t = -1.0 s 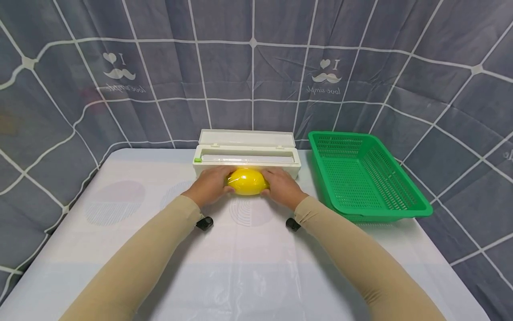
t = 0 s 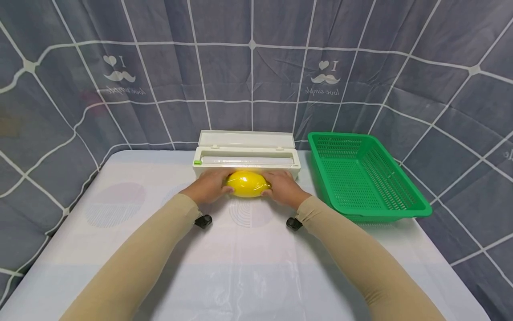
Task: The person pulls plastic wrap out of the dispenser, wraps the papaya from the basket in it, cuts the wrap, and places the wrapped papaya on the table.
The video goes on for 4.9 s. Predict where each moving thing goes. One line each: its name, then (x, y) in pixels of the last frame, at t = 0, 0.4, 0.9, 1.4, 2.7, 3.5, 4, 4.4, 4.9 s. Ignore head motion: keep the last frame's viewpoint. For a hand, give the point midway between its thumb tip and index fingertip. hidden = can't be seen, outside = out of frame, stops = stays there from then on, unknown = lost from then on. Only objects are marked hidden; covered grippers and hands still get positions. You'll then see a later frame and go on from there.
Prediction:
yellow papaya: (247, 184) (246, 185) (246, 185) (245, 183) (244, 183) (245, 183) (243, 183) (233, 184) (233, 184)
clear plastic wrap sheet: (247, 177) (247, 177) (247, 177) (247, 177) (247, 178) (245, 179) (245, 179) (269, 182) (269, 182)
left hand: (233, 181) (233, 182) (232, 180) (230, 178) (213, 177) (197, 158) stops
right hand: (257, 184) (257, 186) (257, 181) (258, 180) (258, 180) (258, 181) (257, 178) (248, 170) (212, 159)

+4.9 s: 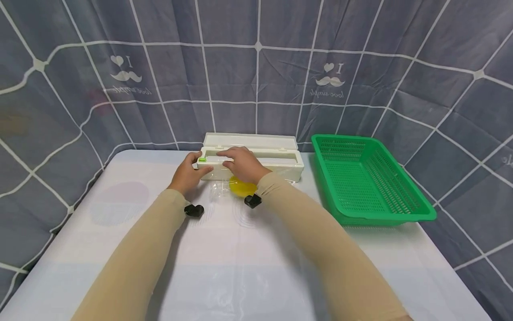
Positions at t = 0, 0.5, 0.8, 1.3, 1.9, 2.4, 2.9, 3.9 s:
small green cutter slider: (202, 160) (202, 160) (202, 161) (202, 161) (207, 160) (209, 161) (217, 161) (242, 161)
right hand: (217, 159) (200, 157) (197, 159) (198, 159) (202, 160) (206, 160) (213, 160) (238, 161)

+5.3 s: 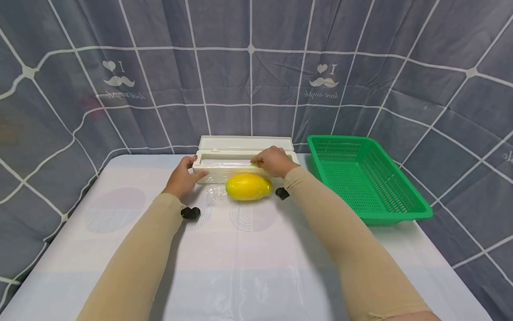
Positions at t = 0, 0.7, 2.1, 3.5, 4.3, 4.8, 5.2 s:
small green cutter slider: (254, 163) (273, 163) (290, 165) (295, 165) hidden hidden hidden
right hand: (251, 164) (270, 165) (287, 164) (290, 165) (286, 167) stops

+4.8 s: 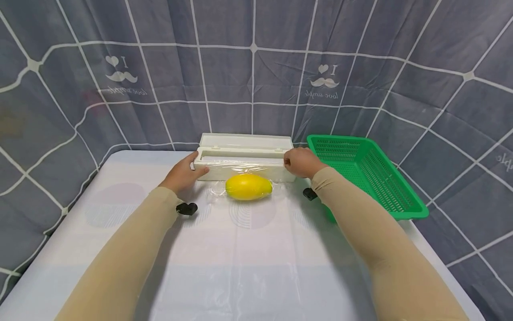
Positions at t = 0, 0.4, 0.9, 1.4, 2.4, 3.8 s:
yellow papaya: (248, 186) (248, 186) (248, 186) (248, 193) (249, 202) (250, 201)
clear plastic wrap sheet: (248, 182) (248, 183) (248, 185) (248, 189) (250, 200) (250, 201)
left hand: (200, 159) (203, 160) (204, 168) (204, 175) (204, 192) (229, 200)
right hand: (284, 167) (286, 169) (287, 172) (288, 175) (292, 193) (267, 201)

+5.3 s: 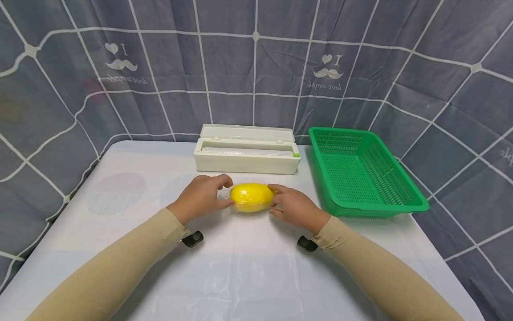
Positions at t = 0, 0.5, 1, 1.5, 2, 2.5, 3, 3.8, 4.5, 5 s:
left hand: (230, 196) (238, 190) (239, 191) (240, 189) (248, 188) (238, 185) (234, 186) (233, 187) stops
right hand: (269, 211) (265, 190) (259, 194) (258, 191) (257, 192) (262, 192) (263, 191) (263, 193) (262, 192) (257, 189)

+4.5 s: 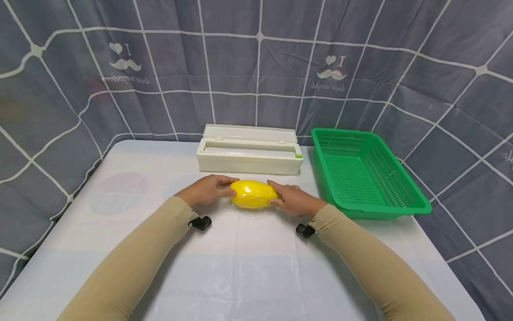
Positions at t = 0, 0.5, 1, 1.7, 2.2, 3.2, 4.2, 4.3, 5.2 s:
clear plastic wrap sheet: (253, 194) (251, 195) (251, 194) (253, 195) (252, 196) (249, 207) (250, 210) (250, 211) (250, 204)
left hand: (235, 188) (234, 190) (235, 190) (239, 191) (244, 193) (241, 205) (240, 228) (242, 230) (240, 224)
right hand: (265, 192) (259, 190) (260, 186) (265, 189) (259, 198) (254, 200) (252, 196) (251, 196) (254, 209)

